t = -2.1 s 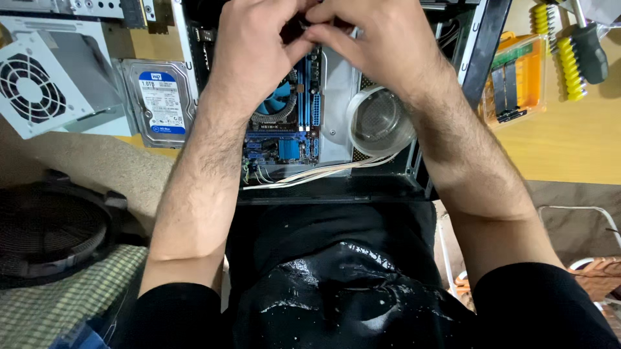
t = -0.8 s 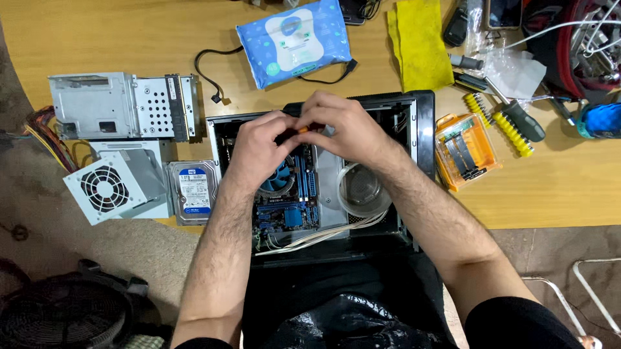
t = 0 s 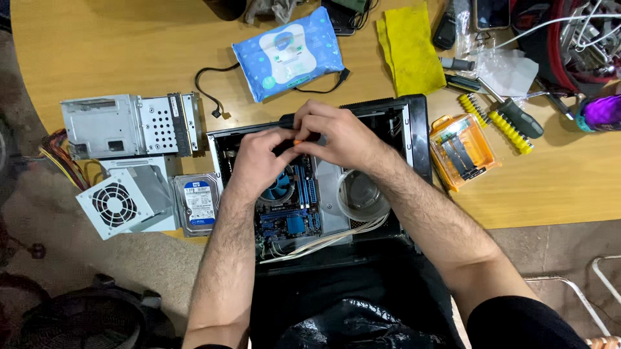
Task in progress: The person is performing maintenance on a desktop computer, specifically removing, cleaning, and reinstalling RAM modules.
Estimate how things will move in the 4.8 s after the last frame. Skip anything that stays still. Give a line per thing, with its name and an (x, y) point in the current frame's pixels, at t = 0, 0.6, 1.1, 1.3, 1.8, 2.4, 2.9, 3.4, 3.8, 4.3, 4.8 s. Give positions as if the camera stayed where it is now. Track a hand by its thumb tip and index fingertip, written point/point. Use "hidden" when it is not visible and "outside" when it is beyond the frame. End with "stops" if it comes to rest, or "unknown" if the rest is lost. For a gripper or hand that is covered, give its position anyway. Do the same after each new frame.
small orange-handled screwdriver: (298, 142) (293, 140) (296, 142) (297, 142) (300, 140) (296, 140) (292, 139) (294, 140) (295, 141) (345, 247) (323, 240)
left hand: (301, 147)/(300, 136) (297, 141)/(300, 133) (300, 148)/(299, 137) (298, 148)/(297, 138) (300, 145)/(298, 138) (299, 144)/(300, 134) (300, 146)/(297, 137) (298, 146)/(297, 136) (298, 148)/(297, 134) (323, 248)/(312, 235) (321, 248)/(315, 236)
right hand: (293, 147)/(301, 139) (295, 141)/(296, 140) (292, 150)/(301, 145) (288, 149)/(302, 140) (293, 149)/(296, 142) (293, 147)/(304, 141) (292, 147)/(298, 143) (289, 145)/(303, 139) (296, 149)/(300, 139) (347, 250)/(347, 241) (324, 254)/(326, 247)

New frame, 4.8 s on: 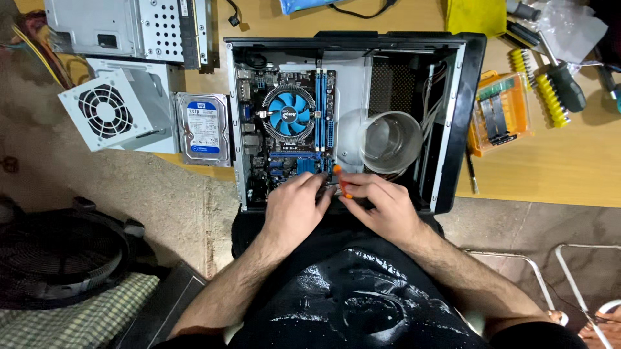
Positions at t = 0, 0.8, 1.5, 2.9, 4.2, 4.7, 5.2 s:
small orange-handled screwdriver: (341, 181) (336, 174) (337, 174) (328, 156) (320, 160) (317, 162) hidden
left hand: (331, 192)/(326, 179) (331, 181)/(328, 165) (331, 181)/(328, 166) (326, 163)/(328, 154) (326, 164)/(328, 158) (324, 165)/(325, 161) (320, 164)/(325, 156)
right hand: (338, 196)/(343, 189) (335, 188)/(338, 186) (337, 188)/(339, 183) (326, 163)/(326, 154) (319, 173)/(320, 166) (320, 174)/(319, 167) (333, 172)/(324, 170)

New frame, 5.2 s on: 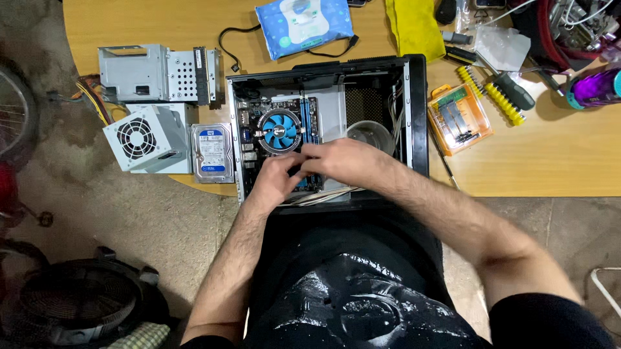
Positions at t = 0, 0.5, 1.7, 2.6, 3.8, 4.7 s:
small orange-handled screwdriver: hidden hidden (289, 127) (248, 92) (241, 98) hidden
left hand: (309, 171)/(313, 163) (303, 171)/(299, 177) (284, 147)/(279, 138) (241, 97)/(226, 77) (244, 127)/(233, 117) (251, 125)/(230, 106)
right hand: (317, 170)/(310, 169) (313, 169)/(315, 169) (292, 131)/(281, 124) (254, 95)/(249, 93) (250, 102)/(251, 102) (248, 106)/(252, 104)

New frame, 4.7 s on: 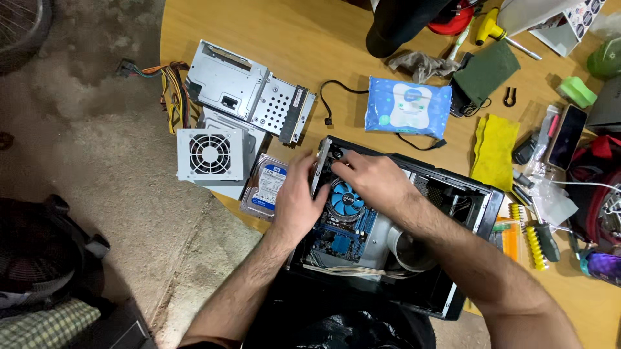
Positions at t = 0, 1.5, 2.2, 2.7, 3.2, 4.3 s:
left hand: (329, 186)/(318, 161) (337, 171)/(340, 158) (338, 166)/(338, 151) (335, 169)/(336, 153) (346, 172)/(340, 154) (340, 166)/(338, 157)
right hand: (339, 172)/(342, 170) (336, 166)/(336, 167) (338, 160)/(339, 163) (341, 161)/(341, 165) (335, 163)/(337, 160) (342, 157)/(342, 161)

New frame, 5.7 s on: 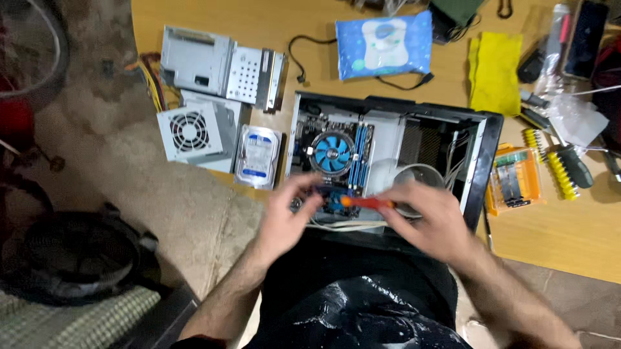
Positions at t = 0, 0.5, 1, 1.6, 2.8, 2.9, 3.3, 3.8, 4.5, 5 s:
small orange-handled screwdriver: (363, 202) (369, 245) (352, 238) (301, 198) (300, 197) (301, 197) (292, 198) (286, 189) (292, 190) (302, 212)
left hand: (321, 199)/(319, 179) (336, 250)/(340, 245) (327, 247)/(326, 241) (303, 233)/(295, 242) (301, 232)/(294, 240) (301, 230)/(294, 240) (297, 221)/(288, 223) (295, 195)/(284, 192) (290, 190)/(285, 187) (282, 222)/(273, 208)
right hand: (382, 211)/(376, 199) (387, 251)/(386, 242) (359, 240)/(359, 226) (305, 207)/(297, 198) (305, 206)/(298, 199) (305, 207)/(297, 200) (296, 195)/(290, 193) (289, 195)/(287, 192) (291, 193)/(291, 187) (309, 217)/(305, 209)

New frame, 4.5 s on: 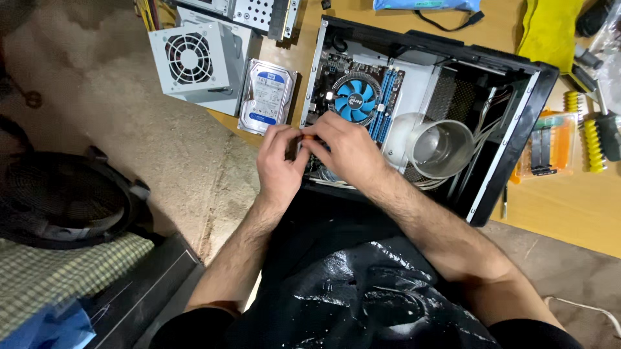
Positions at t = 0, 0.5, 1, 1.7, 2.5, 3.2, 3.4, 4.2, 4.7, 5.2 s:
small orange-handled screwdriver: (308, 138) (319, 163) (315, 162) (296, 166) (298, 165) (306, 160) (296, 161) hidden hidden hidden
left hand: (305, 138)/(300, 134) (292, 174)/(284, 158) (291, 174)/(285, 160) (304, 169)/(297, 159) (300, 165)/(298, 160) (301, 161)/(299, 156) (300, 162)/(296, 156) (300, 163)/(297, 160) (300, 164)/(298, 160) (335, 186)/(331, 170)
right hand: (307, 141)/(308, 134) (326, 169)/(322, 160) (320, 168)/(316, 162) (296, 173)/(303, 170) (298, 170)/(308, 167) (303, 165)/(312, 161) (303, 166)/(302, 162) (299, 169)/(307, 168) (300, 169)/(307, 168) (335, 197)/(338, 193)

